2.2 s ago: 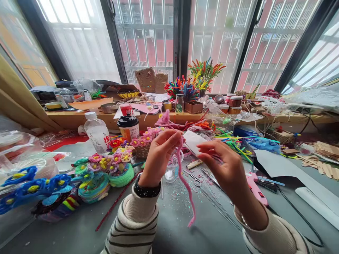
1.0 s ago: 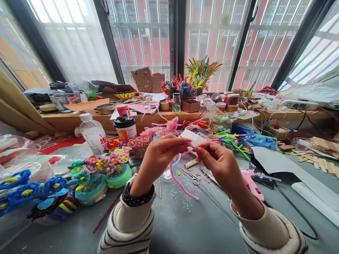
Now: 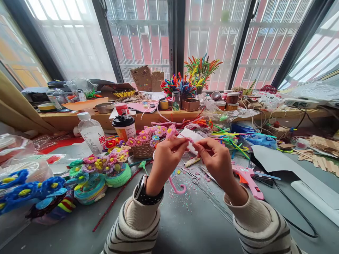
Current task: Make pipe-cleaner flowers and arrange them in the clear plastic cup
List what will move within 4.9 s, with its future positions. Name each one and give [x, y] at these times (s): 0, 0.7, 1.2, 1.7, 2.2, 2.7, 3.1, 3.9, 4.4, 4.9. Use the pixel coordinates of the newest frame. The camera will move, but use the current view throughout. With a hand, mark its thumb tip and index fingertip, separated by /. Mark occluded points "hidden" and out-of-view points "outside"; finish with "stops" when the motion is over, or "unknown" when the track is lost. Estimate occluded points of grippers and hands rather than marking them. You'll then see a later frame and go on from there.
pink pipe-cleaner flower with thin stem: [172, 131] [182, 124] [180, 125] [180, 126] [179, 128] [163, 122] [159, 121] [173, 120] [176, 122] [172, 123]
long pink pipe cleaner with bent end: [172, 182] [167, 185] [167, 185] [160, 208] [162, 210] [184, 184] [188, 193] [186, 199] stops
left hand: [189, 145]/[191, 141] [187, 144]/[189, 140] [187, 145]/[190, 143] [189, 143]/[191, 144] [188, 141]/[185, 147] [176, 134]/[178, 139] [172, 132]/[174, 137] [184, 138]/[184, 139] [189, 142]/[188, 142] [188, 143]/[186, 145]
right hand: [196, 145]/[194, 148] [191, 144]/[190, 147] [193, 143]/[192, 148] [191, 146]/[189, 149] [190, 148]/[186, 146] [204, 140]/[202, 140] [203, 143]/[201, 141] [188, 152]/[188, 154] [191, 150]/[188, 151] [192, 150]/[189, 156]

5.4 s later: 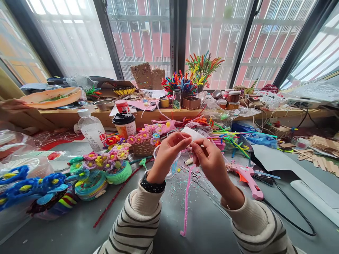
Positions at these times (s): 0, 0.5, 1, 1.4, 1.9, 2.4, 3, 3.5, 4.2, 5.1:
pink pipe-cleaner flower with thin stem: [169, 126] [163, 132] [161, 132] [160, 130] [168, 127] [170, 128] [165, 133] [172, 126] [177, 129] [170, 126]
left hand: [191, 139]/[190, 139] [192, 140]/[189, 140] [189, 146]/[188, 148] [185, 138]/[181, 143] [191, 137]/[183, 148] [191, 139]/[186, 144] [189, 146]/[187, 151] [190, 139]/[187, 141] [188, 148]/[186, 149] [189, 138]/[185, 144]
right hand: [193, 145]/[191, 150] [195, 147]/[192, 149] [189, 149]/[189, 157] [190, 146]/[189, 149] [192, 148]/[191, 146] [193, 149]/[189, 147] [190, 151]/[189, 155] [193, 145]/[191, 146] [189, 147]/[188, 154] [186, 150]/[189, 143]

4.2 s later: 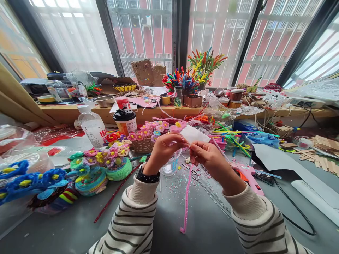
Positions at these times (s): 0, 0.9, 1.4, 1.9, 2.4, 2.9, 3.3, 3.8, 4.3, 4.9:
pink pipe-cleaner flower with thin stem: [179, 126] [171, 124] [179, 123] [176, 124] [169, 118] [164, 127] [175, 123] [176, 123] [177, 120] [173, 129]
left hand: [190, 145]/[187, 147] [191, 136]/[186, 142] [190, 140]/[188, 142] [189, 146]/[187, 152] [185, 135]/[185, 140] [188, 136]/[183, 140] [190, 138]/[190, 140] [190, 141]/[189, 146] [191, 140]/[189, 147] [194, 139]/[190, 144]
right hand: [190, 145]/[189, 152] [187, 148]/[190, 141] [192, 144]/[189, 145] [191, 152]/[188, 156] [197, 141]/[190, 143] [188, 149]/[191, 141] [194, 146]/[190, 143] [194, 143]/[194, 147] [194, 145]/[191, 148] [194, 145]/[194, 143]

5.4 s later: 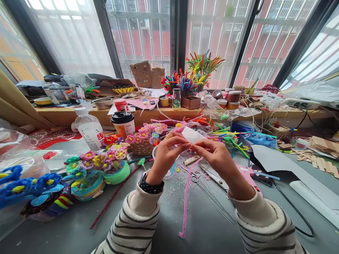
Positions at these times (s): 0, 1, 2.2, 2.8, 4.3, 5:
pink pipe-cleaner flower with thin stem: [180, 128] [170, 122] [175, 127] [178, 129] [175, 127] [187, 131]
left hand: [191, 146]/[189, 148] [183, 138]/[182, 141] [188, 140]/[187, 142] [187, 141]/[185, 143] [187, 139]/[185, 142] [189, 143]/[189, 144]
right hand: [193, 148]/[191, 151] [187, 154]/[186, 153] [192, 149]/[189, 148] [193, 146]/[190, 149] [192, 150]/[187, 146] [196, 142]/[195, 145]

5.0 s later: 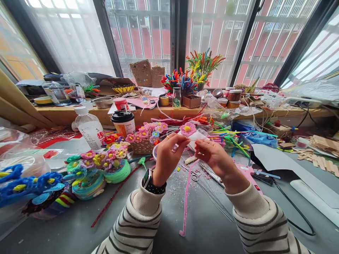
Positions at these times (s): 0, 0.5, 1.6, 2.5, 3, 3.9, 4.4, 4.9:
pink pipe-cleaner flower with thin stem: [188, 130] [174, 123] [172, 124] [168, 123] [166, 121] [161, 118] [160, 123] [159, 121]
left hand: [189, 142]/[189, 143] [183, 138]/[182, 140] [182, 136]/[181, 139] [182, 137]/[180, 137] [181, 135]/[179, 136] [173, 133]/[172, 135] stops
right hand: [196, 141]/[195, 144] [185, 151]/[183, 151] [184, 151]/[183, 152] [184, 152]/[183, 152] [183, 151]/[183, 148] [181, 151]/[177, 160] [188, 151]/[183, 148] [183, 152]/[179, 155]

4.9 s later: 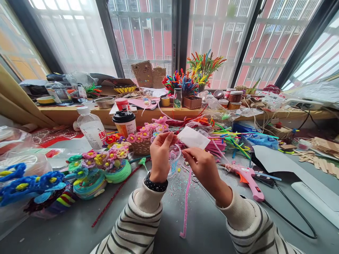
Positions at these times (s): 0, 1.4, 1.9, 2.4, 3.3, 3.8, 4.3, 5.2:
pink pipe-cleaner flower with thin stem: [160, 122] [162, 120] [168, 120] [163, 120] [172, 118] [176, 117] [174, 115] [168, 115]
left hand: [174, 134]/[172, 135] [175, 133]/[172, 135] [178, 135]/[175, 136] [176, 133]/[173, 135] [186, 139]/[186, 138] [184, 137]/[184, 140] [182, 136]/[181, 140] [178, 134]/[177, 136]
right hand: [184, 153]/[180, 155] [181, 155]/[179, 157] [180, 162]/[183, 169] [181, 154]/[180, 156] [186, 150]/[184, 149] [183, 153]/[183, 155] stops

